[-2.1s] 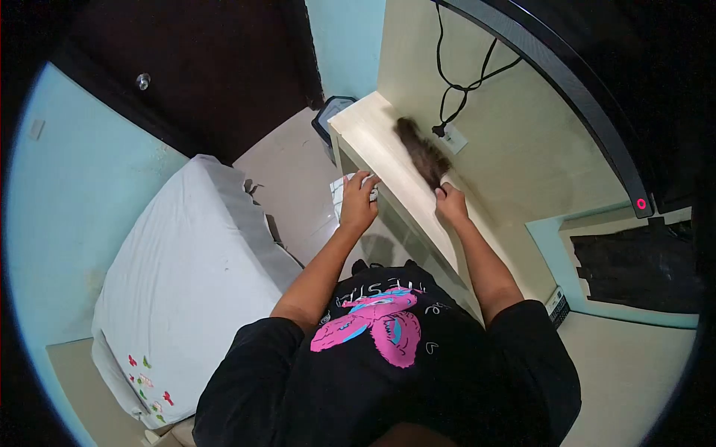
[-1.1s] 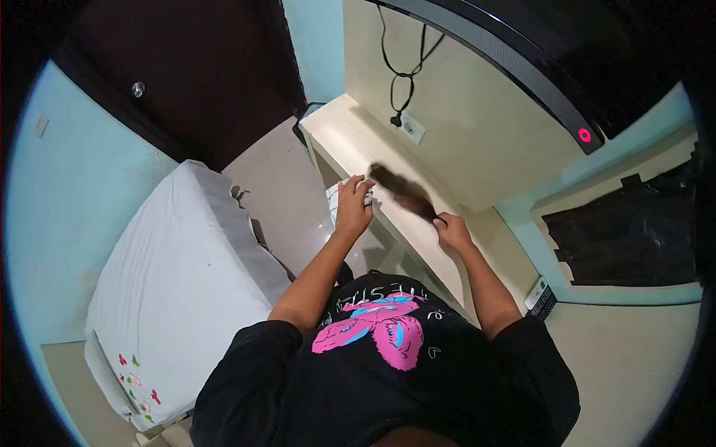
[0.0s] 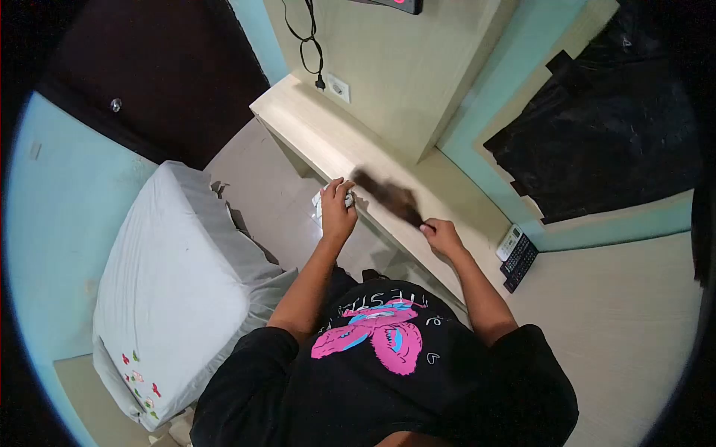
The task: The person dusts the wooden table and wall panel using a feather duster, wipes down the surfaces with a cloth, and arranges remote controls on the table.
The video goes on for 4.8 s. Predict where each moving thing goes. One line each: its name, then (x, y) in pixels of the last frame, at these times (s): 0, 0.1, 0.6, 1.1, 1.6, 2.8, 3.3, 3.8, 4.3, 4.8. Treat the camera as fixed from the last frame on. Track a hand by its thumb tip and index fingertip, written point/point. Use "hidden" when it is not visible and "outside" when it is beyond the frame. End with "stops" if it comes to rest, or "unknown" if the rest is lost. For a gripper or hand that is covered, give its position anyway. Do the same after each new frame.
brown feather duster: (395, 201) (400, 208) (465, 193) (457, 199) (423, 215) (460, 217) (452, 221) (438, 252) (453, 232) (455, 232)
white checkered cloth: (324, 205) (325, 205) (337, 201) (342, 202) (336, 206) (382, 194) (380, 194) (364, 181) (371, 181) (371, 181)
left hand: (348, 203)/(351, 184) (351, 202)/(354, 184) (365, 205)/(370, 187) (372, 207)/(377, 190) (369, 211)/(373, 196) (414, 227)/(411, 191) (396, 230)/(408, 203) (426, 200)/(426, 174) (504, 254)/(512, 237) (509, 250)/(513, 234)
right hand: (423, 227)/(425, 228) (428, 228)/(431, 229) (473, 223)/(477, 225) (464, 232)/(466, 236) (439, 248)/(443, 251) (466, 249)/(469, 254) (470, 248)/(472, 254) (459, 274)/(460, 277) (468, 271)/(472, 265) (504, 264)/(513, 258)

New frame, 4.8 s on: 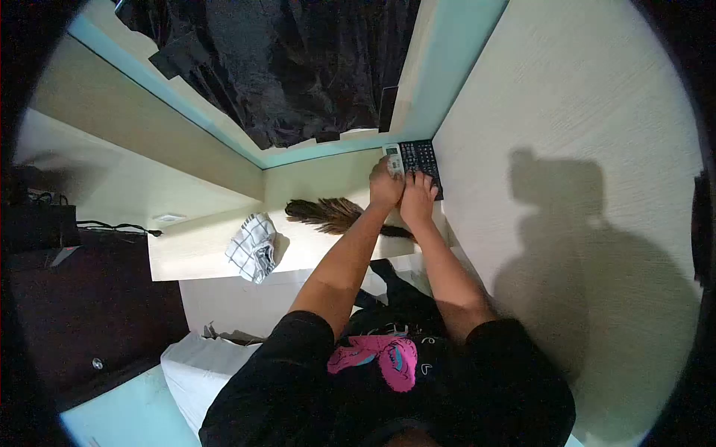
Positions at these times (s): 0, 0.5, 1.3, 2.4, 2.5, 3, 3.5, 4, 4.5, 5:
brown feather duster: (341, 216) (341, 216) (341, 216) (341, 216) (341, 216) (336, 218) (352, 201) (351, 249) (370, 239) (411, 222)
white remote control: (394, 162) (385, 165) hidden hidden hidden (293, 237) (309, 243) (301, 251) (298, 250) (312, 243)
black remote control: (409, 162) (403, 165) (369, 174) hidden hidden (299, 238) (318, 246) (311, 255) (307, 254) (322, 247)
black remote control: (428, 168) (428, 168) (428, 168) (310, 203) (308, 213) (315, 235) (331, 241) (323, 249) (319, 248) (335, 242)
left hand: (399, 173)/(388, 156) (386, 173)/(379, 167) (370, 171)/(363, 172) (306, 204)/(316, 205) (304, 213)/(309, 214) (317, 242)/(295, 234) (329, 264)/(298, 245) (323, 271)/(292, 253) (320, 269)/(290, 253) (333, 263)/(304, 245)
right hand: (406, 189)/(409, 174) (402, 192)/(407, 178) (397, 192)/(406, 170) (323, 240)/(318, 210) (322, 245)/(320, 213) (357, 248)/(360, 236) (368, 239)/(371, 234) (378, 261)/(384, 257) (398, 270)/(403, 267) (429, 263)/(435, 259)

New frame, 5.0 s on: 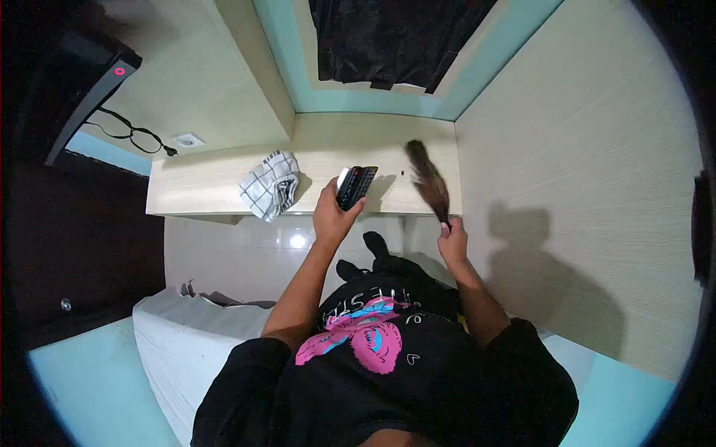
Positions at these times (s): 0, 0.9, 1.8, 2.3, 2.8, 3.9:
brown feather duster: (431, 186) (426, 158) (378, 193) (351, 224) (323, 226) (276, 215)
white remote control: (342, 180) (342, 177) (332, 181) (302, 192) hidden (213, 163)
black remote control: (350, 187) (350, 184) (341, 188) (312, 197) (242, 195) (222, 164)
black remote control: (362, 186) (362, 182) (354, 187) (323, 193) (252, 192) (227, 161)
left hand: (363, 200)/(336, 178) (362, 197)/(334, 175) (354, 202)/(325, 180) (328, 208)/(296, 192) (261, 194)/(237, 198) (232, 174)/(210, 169)
right hand: (444, 223)/(450, 221) (445, 190)/(449, 188) (405, 211)/(408, 207) (382, 225)/(386, 222) (357, 212)/(361, 208) (310, 211)/(315, 208)

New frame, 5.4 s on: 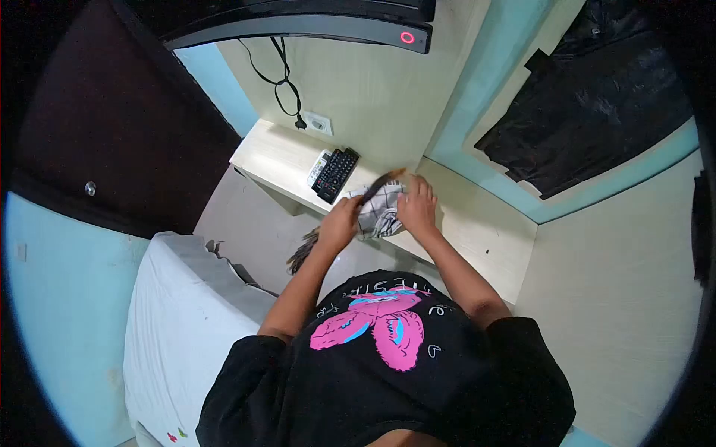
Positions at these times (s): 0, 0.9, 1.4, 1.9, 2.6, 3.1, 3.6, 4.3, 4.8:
brown feather duster: (336, 223) (383, 205) (375, 201) stops
white checkered cloth: (380, 209) (449, 231) (466, 250) (479, 257) (484, 261) (503, 251) (503, 251) (503, 251) (507, 259)
left hand: (358, 209)/(360, 198) (379, 189)/(362, 166) (443, 236)/(450, 215) (452, 241)/(457, 222) (454, 243)/(461, 225) (455, 242)/(461, 223) (451, 241)/(458, 222) (449, 242)/(456, 223) (447, 237)/(454, 217)
right hand: (398, 197)/(410, 176) (465, 224)/(458, 217) (486, 237)/(492, 221) (474, 256)/(484, 238) (481, 260)/(490, 242) (500, 244)/(511, 230) (500, 243)/(512, 230) (499, 244)/(512, 230) (501, 253)/(515, 239)

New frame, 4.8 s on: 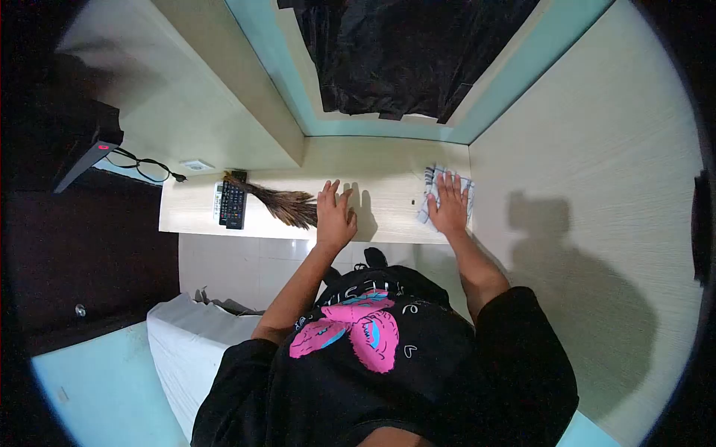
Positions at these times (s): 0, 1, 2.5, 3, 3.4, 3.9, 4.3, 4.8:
white checkered cloth: (446, 197) (446, 206) (442, 193) (433, 193) stops
left hand: (351, 213)/(349, 190) (343, 216)/(338, 193) (357, 220)/(355, 196) (365, 217)/(363, 195) stops
right hand: (431, 197)/(441, 175) (432, 205)/(444, 183) (427, 192)/(434, 171) (417, 195)/(420, 174) (416, 193)/(418, 173) unknown

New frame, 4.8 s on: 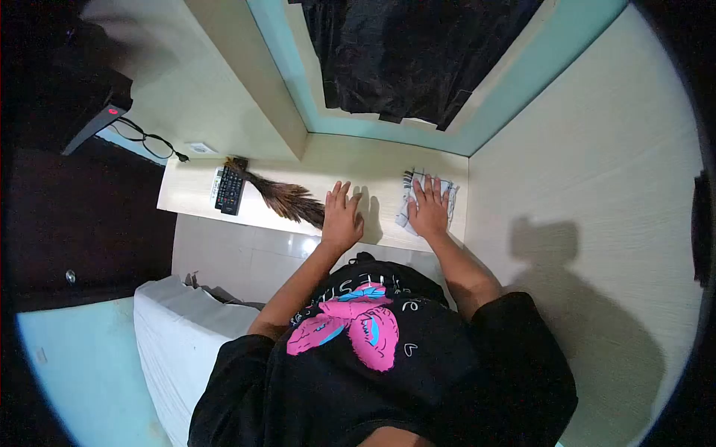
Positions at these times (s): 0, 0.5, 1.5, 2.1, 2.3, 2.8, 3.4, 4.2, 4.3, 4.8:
white checkered cloth: (428, 201) (418, 202) (423, 185) (441, 176) (440, 176) (440, 175) (440, 175) (408, 188) (410, 191) (394, 187)
right hand: (411, 199)/(418, 178) (401, 201)/(405, 180) (412, 187)/(411, 168) (428, 171)/(437, 156) (427, 171)/(437, 156) (428, 171)/(437, 156) (427, 171)/(436, 155) (396, 191)/(397, 170) (397, 196)/(394, 177) (381, 191)/(380, 170)

